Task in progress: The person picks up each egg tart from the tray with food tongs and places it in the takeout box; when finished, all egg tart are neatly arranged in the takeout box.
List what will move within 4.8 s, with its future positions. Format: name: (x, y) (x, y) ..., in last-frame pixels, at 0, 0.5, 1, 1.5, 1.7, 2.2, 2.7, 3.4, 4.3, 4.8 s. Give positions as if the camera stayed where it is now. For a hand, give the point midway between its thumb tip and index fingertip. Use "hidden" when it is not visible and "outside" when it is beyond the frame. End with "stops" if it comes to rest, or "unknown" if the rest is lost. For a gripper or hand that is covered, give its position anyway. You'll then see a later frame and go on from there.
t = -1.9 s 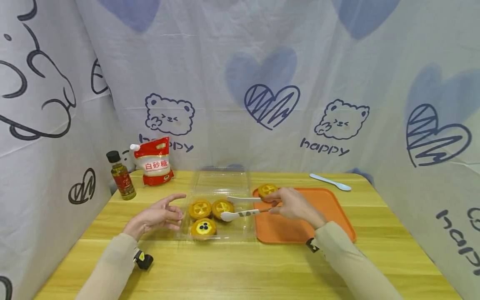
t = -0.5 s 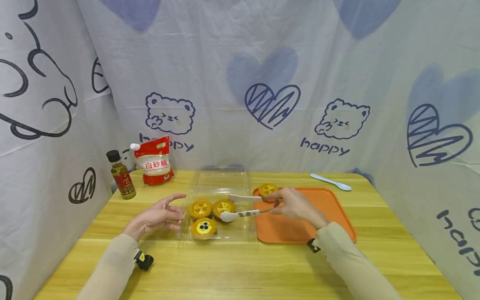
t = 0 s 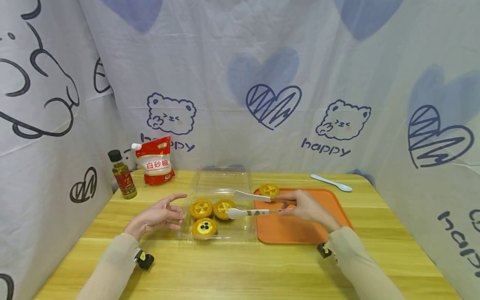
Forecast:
white-tipped food tongs: (270, 205) (279, 204) (288, 201) (299, 199) (302, 199) (304, 199) (301, 200) (303, 200) (300, 198) (296, 199)
egg tart with yellow fruit topping: (269, 192) (269, 192) (269, 192) (269, 192) (269, 192) (269, 192) (269, 192) (270, 193) (264, 188) (258, 192)
right hand: (272, 204) (281, 202) (289, 199) (300, 198) (303, 199) (307, 197) (302, 198) (304, 199) (302, 196) (298, 197)

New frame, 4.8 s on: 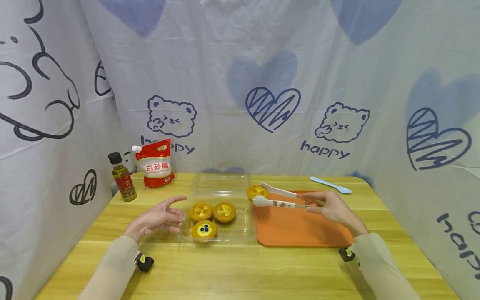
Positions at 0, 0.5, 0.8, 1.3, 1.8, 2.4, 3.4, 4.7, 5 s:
white-tipped food tongs: (295, 201) (290, 202) (285, 203) (277, 208) (272, 209) (270, 209) (275, 211) (298, 208) (309, 210)
egg tart with yellow fruit topping: (258, 194) (251, 200) (246, 205) (239, 218) (236, 224) (235, 228) stops
right hand: (298, 199) (293, 200) (289, 201) (280, 203) (274, 204) (271, 202) (277, 205) (301, 208) (311, 210)

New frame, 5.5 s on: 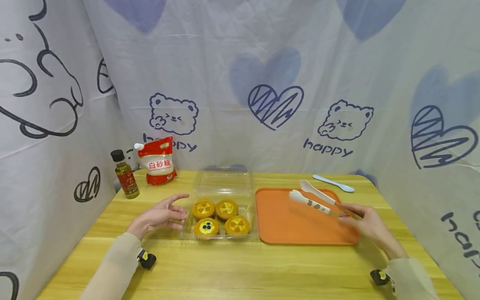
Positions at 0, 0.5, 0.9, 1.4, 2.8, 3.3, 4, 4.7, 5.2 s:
white-tipped food tongs: (331, 207) (348, 205) (358, 208) (370, 210) (369, 218) stops
left hand: (188, 202) (188, 202) (189, 201) (189, 202) (189, 202) (189, 201) (187, 196) (189, 188) (190, 185)
right hand: (331, 208) (347, 207) (357, 211) (367, 213) (367, 218) (369, 214) (320, 207) (277, 198) (261, 194)

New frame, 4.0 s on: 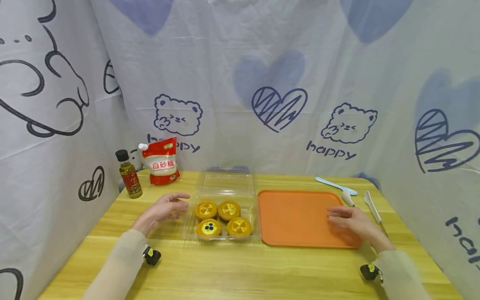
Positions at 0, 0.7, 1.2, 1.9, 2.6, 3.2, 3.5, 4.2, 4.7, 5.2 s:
clear plastic takeout box: (224, 213) (224, 213) (224, 213) (224, 213) (225, 212) (226, 202) (225, 199) (225, 200) (224, 205) (225, 205)
left hand: (190, 197) (192, 189) (193, 185) (197, 185) (197, 183) (197, 177) (197, 177) (195, 177) (193, 179) (192, 185)
right hand: (322, 210) (279, 200) (264, 196) (254, 192) (255, 187) (257, 180) (255, 181) (257, 175) (255, 181) (257, 189)

